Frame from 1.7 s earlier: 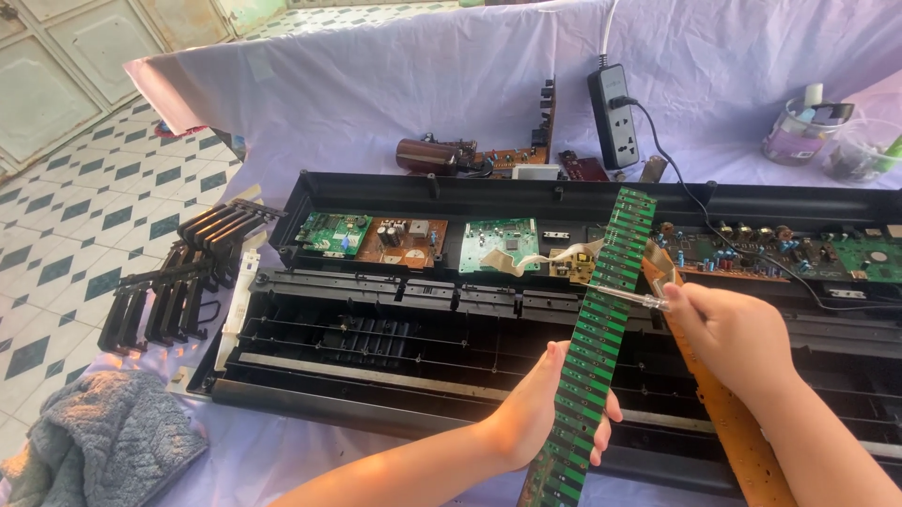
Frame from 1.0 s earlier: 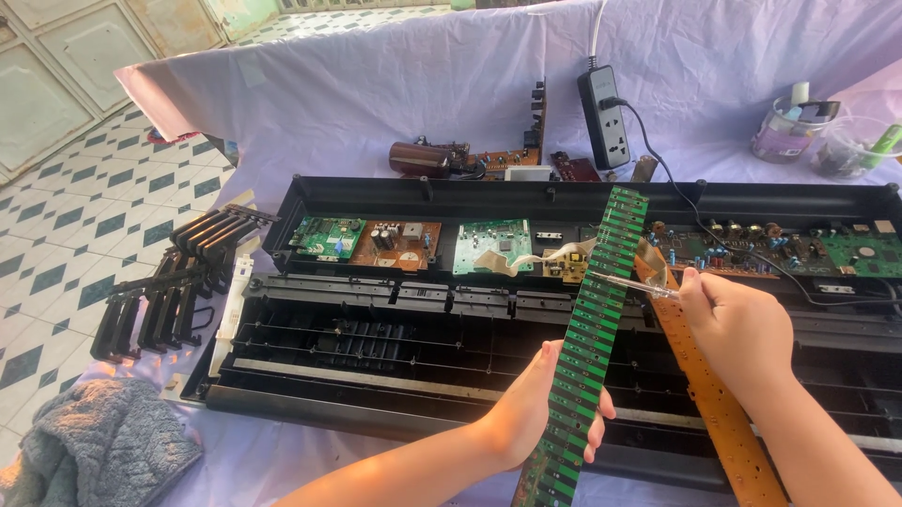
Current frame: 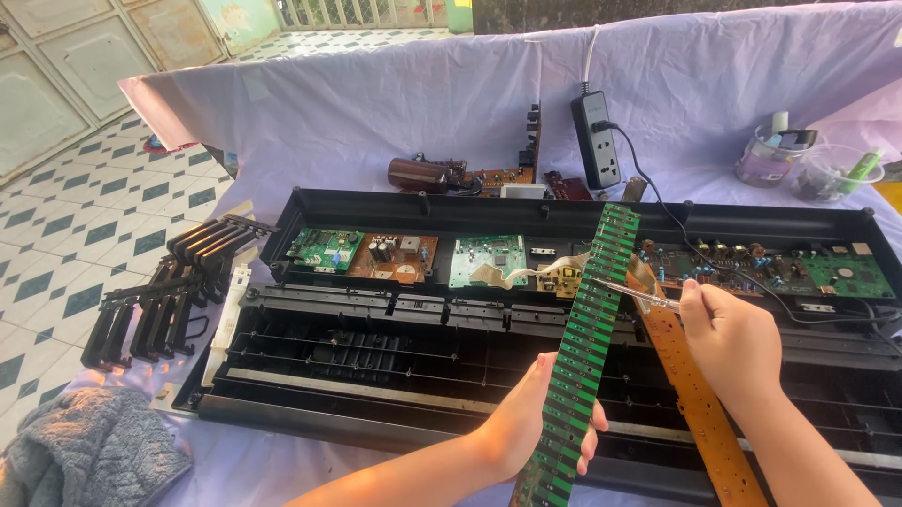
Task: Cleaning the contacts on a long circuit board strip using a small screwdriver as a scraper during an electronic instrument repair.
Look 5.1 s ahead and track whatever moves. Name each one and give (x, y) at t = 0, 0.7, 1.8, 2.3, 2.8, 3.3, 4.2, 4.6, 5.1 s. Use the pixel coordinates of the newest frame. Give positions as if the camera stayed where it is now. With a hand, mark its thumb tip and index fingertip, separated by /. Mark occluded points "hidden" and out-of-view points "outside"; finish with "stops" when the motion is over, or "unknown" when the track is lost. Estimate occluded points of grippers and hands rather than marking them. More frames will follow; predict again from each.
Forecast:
small clear-handled screwdriver: (647, 297) (651, 292) (640, 284) (670, 267) (674, 268) (641, 281) (643, 286) (632, 301) (630, 301)
right hand: (692, 287)/(721, 333) (696, 286)/(723, 332) (673, 293)/(673, 309) (699, 283)/(698, 286) (699, 285)/(702, 292) (659, 302)/(663, 293) (673, 292)/(667, 301) (648, 315)/(652, 314) (649, 311)/(630, 301)

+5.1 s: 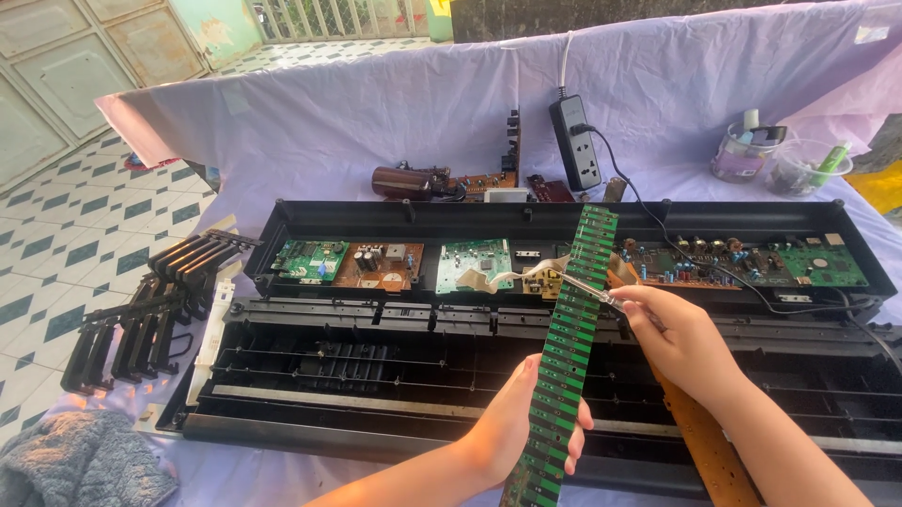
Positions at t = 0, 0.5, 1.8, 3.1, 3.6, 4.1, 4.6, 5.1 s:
small clear-handled screwdriver: (612, 300) (626, 284) (617, 313) (625, 306) (626, 312) (619, 308) (620, 306) (609, 320)
right hand: (630, 309)/(612, 300) (647, 289)/(637, 293) (630, 311)/(629, 328) (642, 302)/(641, 312) (645, 299)/(642, 312) (631, 307)/(631, 317) (631, 308)/(630, 318) (625, 322)/(622, 332)

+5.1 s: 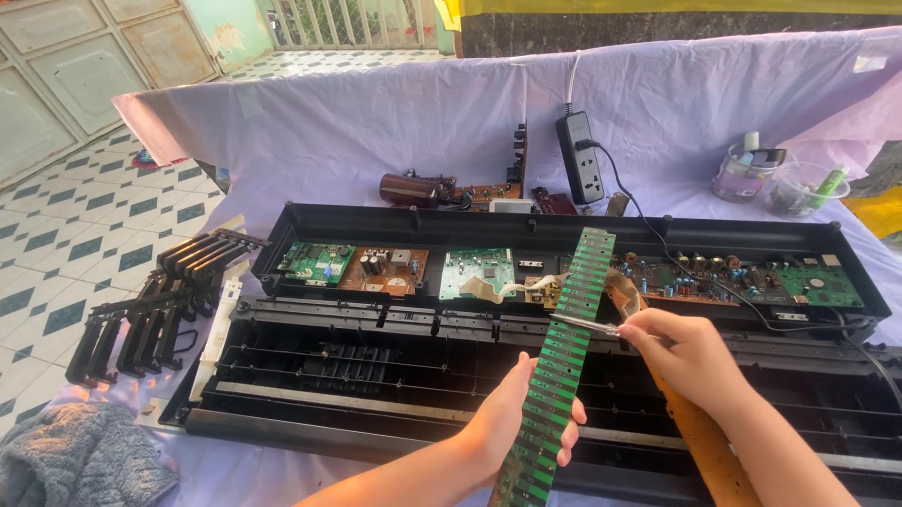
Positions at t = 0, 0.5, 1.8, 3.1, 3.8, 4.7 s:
small clear-handled screwdriver: (610, 330) (608, 327) (623, 307) (615, 322) stops
left hand: (529, 350)/(575, 375) (534, 350)/(580, 410) (536, 354)/(581, 402) (538, 353)/(581, 422) (539, 354)/(570, 386) (541, 356)/(567, 381)
right hand: (626, 332)/(622, 342) (622, 331)/(621, 339) (633, 315)/(636, 325) (624, 330)/(626, 336) stops

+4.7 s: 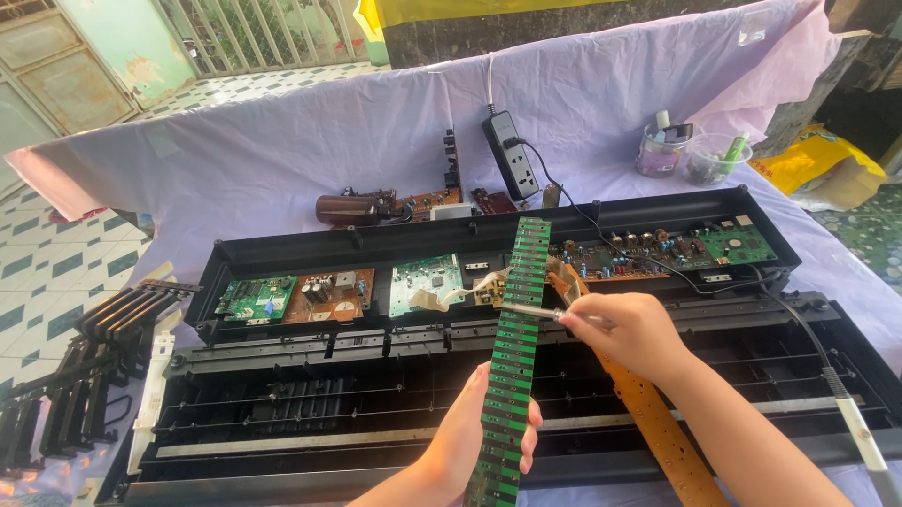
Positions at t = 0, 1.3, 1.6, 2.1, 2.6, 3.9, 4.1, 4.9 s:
left hand: (487, 362)/(516, 381) (485, 362)/(516, 383) (488, 363)/(519, 379) (485, 361)/(518, 380) (485, 359)/(530, 415) (480, 360)/(529, 389) (482, 358)/(525, 384) (485, 361)/(517, 379)

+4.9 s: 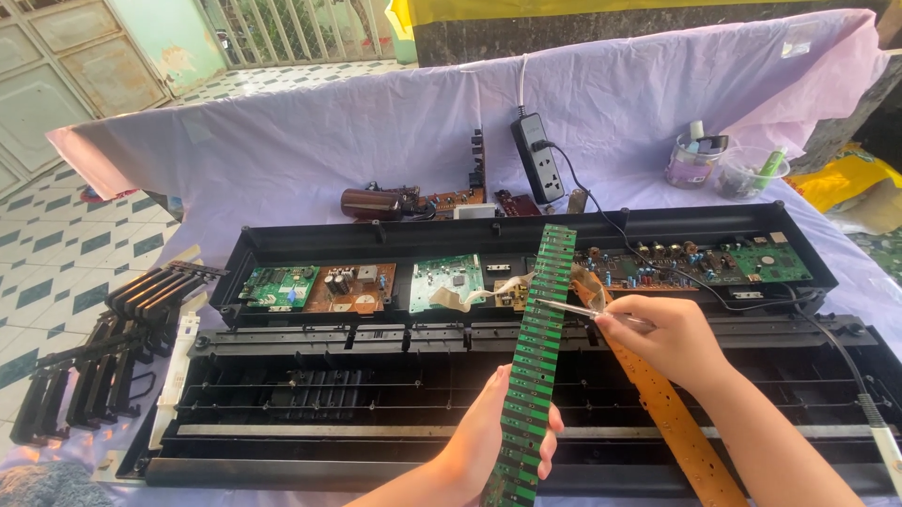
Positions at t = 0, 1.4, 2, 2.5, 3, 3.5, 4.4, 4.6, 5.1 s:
small clear-handled screwdriver: (595, 314) (595, 313) (595, 309) (605, 298) (597, 305) (586, 320) (602, 294) (607, 296) (598, 295)
left hand: (508, 362)/(539, 383) (517, 366)/(540, 381) (514, 365)/(538, 384) (517, 365)/(538, 383) (515, 367)/(539, 383) (516, 365)/(541, 381) (538, 397)/(550, 367) stops
right hand: (602, 324)/(604, 326) (601, 321)/(597, 321) (607, 313)/(602, 315) (614, 300)/(623, 322) (606, 308)/(624, 331) (598, 322)/(618, 343) (615, 300)/(631, 328) (618, 299)/(627, 323) (612, 298)/(617, 313)

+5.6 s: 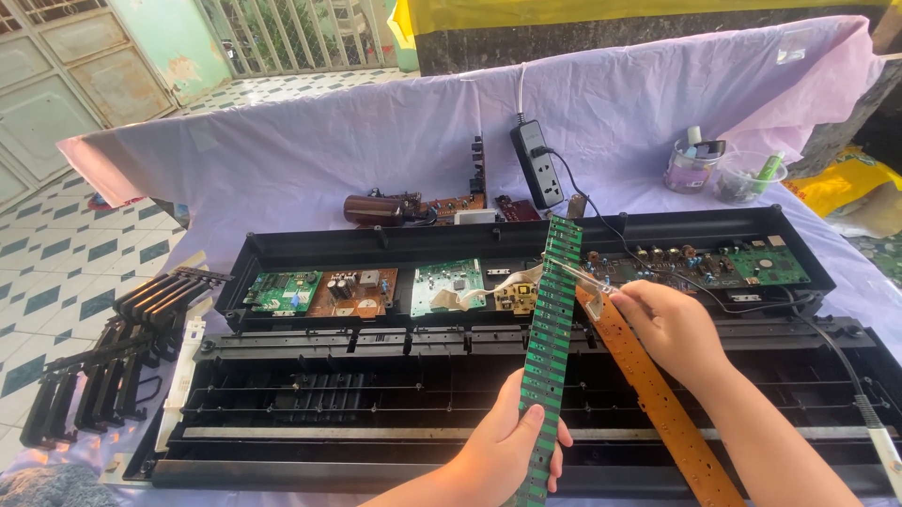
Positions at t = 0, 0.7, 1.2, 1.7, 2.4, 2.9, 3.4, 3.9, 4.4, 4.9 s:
small clear-handled screwdriver: (600, 286) (598, 290) (598, 292) (616, 277) (617, 278) (590, 291) (600, 282) (602, 284) (592, 280) (602, 278)
right hand: (617, 298)/(617, 307) (613, 301)/(615, 310) (614, 307)/(615, 311) (628, 294)/(637, 306) (629, 292)/(630, 302) (603, 304)/(614, 318) (615, 297)/(621, 305) (615, 298)/(619, 307) (615, 300)/(604, 283) (625, 297)/(614, 276)

